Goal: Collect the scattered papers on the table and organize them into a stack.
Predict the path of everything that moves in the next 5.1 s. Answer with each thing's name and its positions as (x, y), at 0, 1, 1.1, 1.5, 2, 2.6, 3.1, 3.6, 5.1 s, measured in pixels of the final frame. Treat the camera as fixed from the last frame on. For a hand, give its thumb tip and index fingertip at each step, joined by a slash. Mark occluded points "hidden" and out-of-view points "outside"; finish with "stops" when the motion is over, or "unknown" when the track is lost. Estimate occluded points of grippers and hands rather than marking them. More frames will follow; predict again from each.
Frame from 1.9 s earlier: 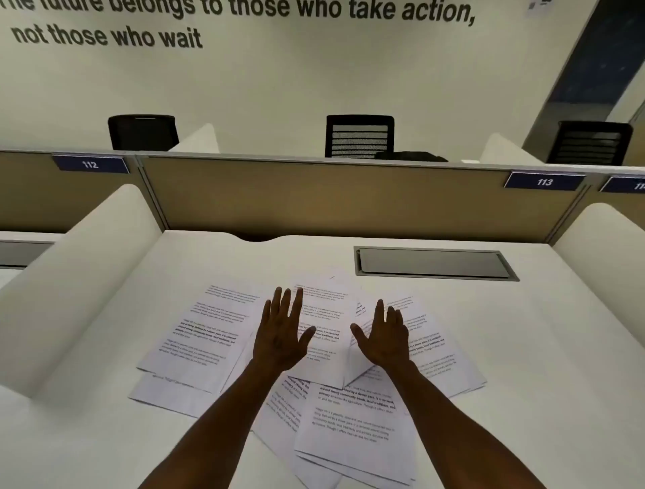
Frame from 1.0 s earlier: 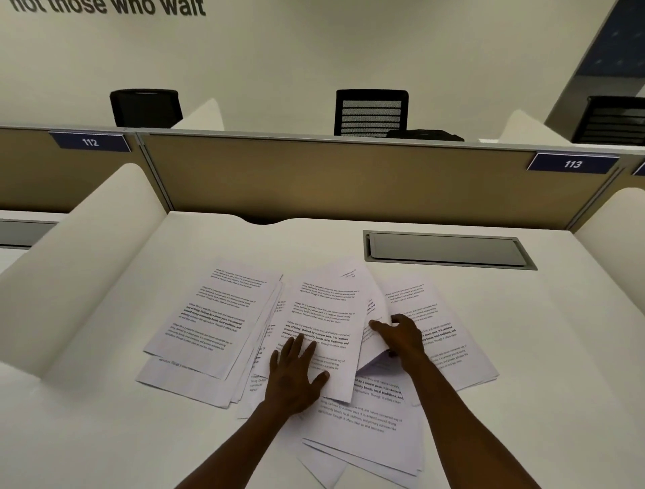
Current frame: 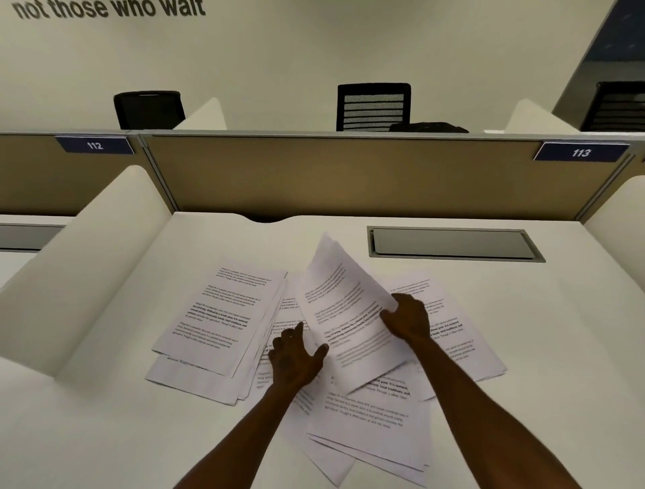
bunch of printed papers: (348, 315) (405, 322) (421, 338) (422, 345) (419, 349) (420, 346) (389, 377) (387, 376) (449, 390)
left hand: (326, 344)/(298, 321) (357, 358)/(340, 329) (375, 365)/(359, 336) (392, 388)/(379, 349) (398, 387)/(379, 346) (359, 357)/(342, 328) (339, 362)/(321, 335) (336, 357)/(311, 331) (396, 402)/(423, 378)
right hand: (381, 312)/(386, 306) (445, 332)/(450, 319) (458, 341)/(462, 329) (457, 348)/(479, 333) (446, 349)/(468, 342) (448, 368)/(455, 345) (408, 404)/(434, 385) (408, 389)/(427, 381) (428, 379)/(458, 360)

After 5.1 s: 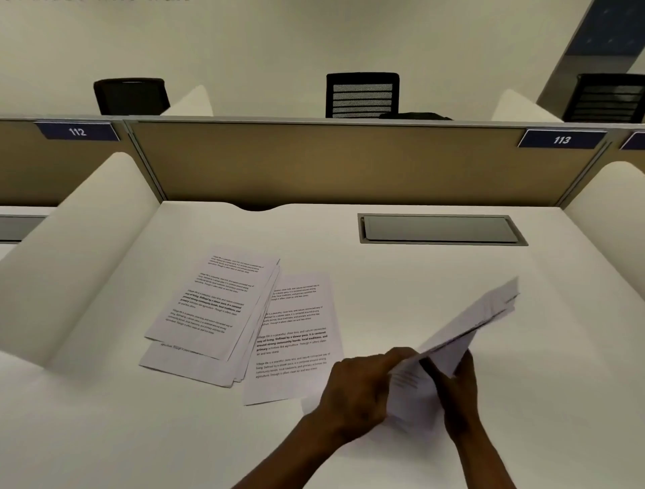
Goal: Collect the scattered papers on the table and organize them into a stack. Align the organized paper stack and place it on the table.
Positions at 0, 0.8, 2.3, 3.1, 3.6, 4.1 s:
bunch of printed papers: (438, 358) (382, 371) (393, 331) (339, 330) (298, 341) (292, 341)
left hand: (389, 373)/(414, 348) (360, 371)/(346, 326) (370, 342)/(360, 316) (299, 346)/(288, 336) (284, 370)/(266, 342) (285, 370)/(270, 346)
right hand: (418, 354)/(447, 336) (412, 358)/(423, 330) (409, 351)/(421, 330) (357, 345)/(364, 322) (307, 359)/(332, 324) (284, 356)/(317, 321)

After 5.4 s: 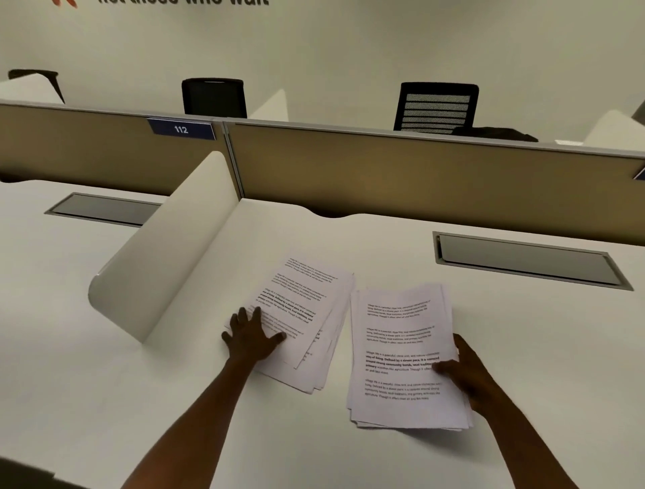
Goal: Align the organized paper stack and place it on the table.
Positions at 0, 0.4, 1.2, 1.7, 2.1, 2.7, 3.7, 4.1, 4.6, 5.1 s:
bunch of printed papers: (405, 358) (392, 289) (315, 322) (315, 332) (311, 319) (317, 294) (316, 293) (314, 287) (320, 289) (319, 293)
left hand: (285, 334)/(255, 307) (276, 320)/(271, 323) (279, 304)/(265, 312) (289, 312)/(268, 304) (282, 321)/(285, 302) (292, 294)/(283, 270) (275, 236)/(271, 244) (285, 291)/(281, 277) (277, 296)/(278, 279) (277, 272)/(234, 235)
right hand: (431, 366)/(436, 336) (408, 314)/(427, 286) (335, 330)/(358, 315) (338, 320)/(347, 321) (339, 317)/(346, 297) (340, 297)/(357, 276) (367, 248)/(361, 266) (345, 295)/(354, 282) (349, 308)/(354, 292) (364, 298)/(356, 292)

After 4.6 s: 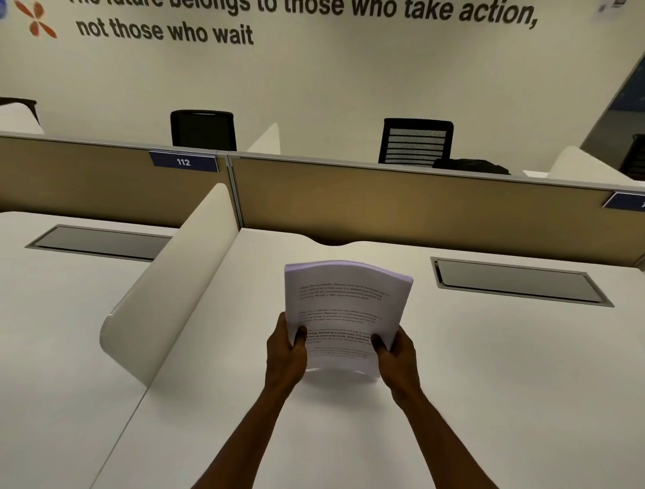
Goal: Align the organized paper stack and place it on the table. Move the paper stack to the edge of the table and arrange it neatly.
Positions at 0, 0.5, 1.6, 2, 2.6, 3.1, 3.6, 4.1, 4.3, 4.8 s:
bunch of printed papers: (343, 319) (346, 323) (336, 350) (338, 353) (340, 332) (335, 304) (336, 329) (338, 323) (341, 314) (321, 318)
left hand: (302, 328)/(301, 310) (307, 304)/(263, 269) (292, 332)/(289, 330) (290, 339)/(290, 335) (334, 310)/(335, 271) (300, 292)/(301, 290) (305, 326)/(306, 318) (301, 324)/(303, 311) (292, 294)/(261, 261) (287, 284)/(290, 290)
right hand: (373, 337)/(375, 320) (391, 326)/(383, 321) (379, 355)/(380, 339) (376, 366)/(381, 349) (384, 313)/(378, 308) (369, 335)/(374, 302) (362, 353)/(363, 339) (370, 341)/(368, 333) (379, 326)/(377, 319) (378, 318)/(377, 308)

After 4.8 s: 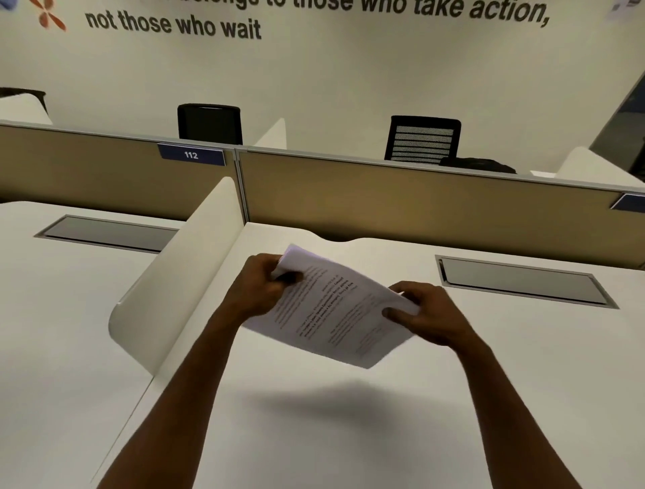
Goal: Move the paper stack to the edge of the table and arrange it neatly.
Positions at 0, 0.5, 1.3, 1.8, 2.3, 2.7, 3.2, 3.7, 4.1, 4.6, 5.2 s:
bunch of printed papers: (331, 308) (335, 319) (332, 327) (332, 331) (324, 298) (326, 334) (313, 321) (314, 299) (318, 297) (316, 291) (290, 272)
left hand: (298, 273)/(300, 278) (283, 301)/(286, 304) (279, 319)/(281, 311) (279, 324)/(279, 317) (276, 323)/(276, 319) (281, 359)/(272, 351) (274, 293)/(266, 280) (271, 294)/(270, 283) (268, 303)/(274, 291) (267, 303)/(273, 294) (248, 262)/(247, 252)
right hand: (387, 310)/(386, 301) (384, 335)/(385, 320) (380, 336)/(385, 321) (380, 345)/(384, 328) (397, 320)/(398, 314) (362, 336)/(370, 317) (348, 311)/(351, 295) (350, 300)/(351, 286) (356, 308)/(355, 306) (358, 312)/(354, 304) (329, 284)/(327, 276)

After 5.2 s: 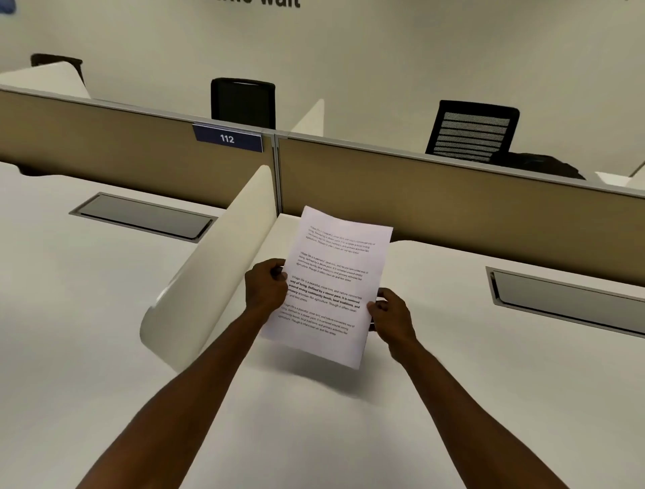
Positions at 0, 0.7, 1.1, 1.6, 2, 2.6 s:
bunch of printed papers: (329, 287) (294, 273) (295, 255) stops
left hand: (282, 274)/(282, 262) (262, 262)/(259, 254) (270, 246)/(267, 246) (284, 235)/(262, 232) (285, 240)/(263, 236) (281, 241)/(258, 231)
right hand: (371, 304)/(368, 294) (322, 282)/(318, 278) (321, 258)/(318, 262) (325, 255)/(328, 253) (323, 257)/(328, 255) (324, 259)/(323, 259)

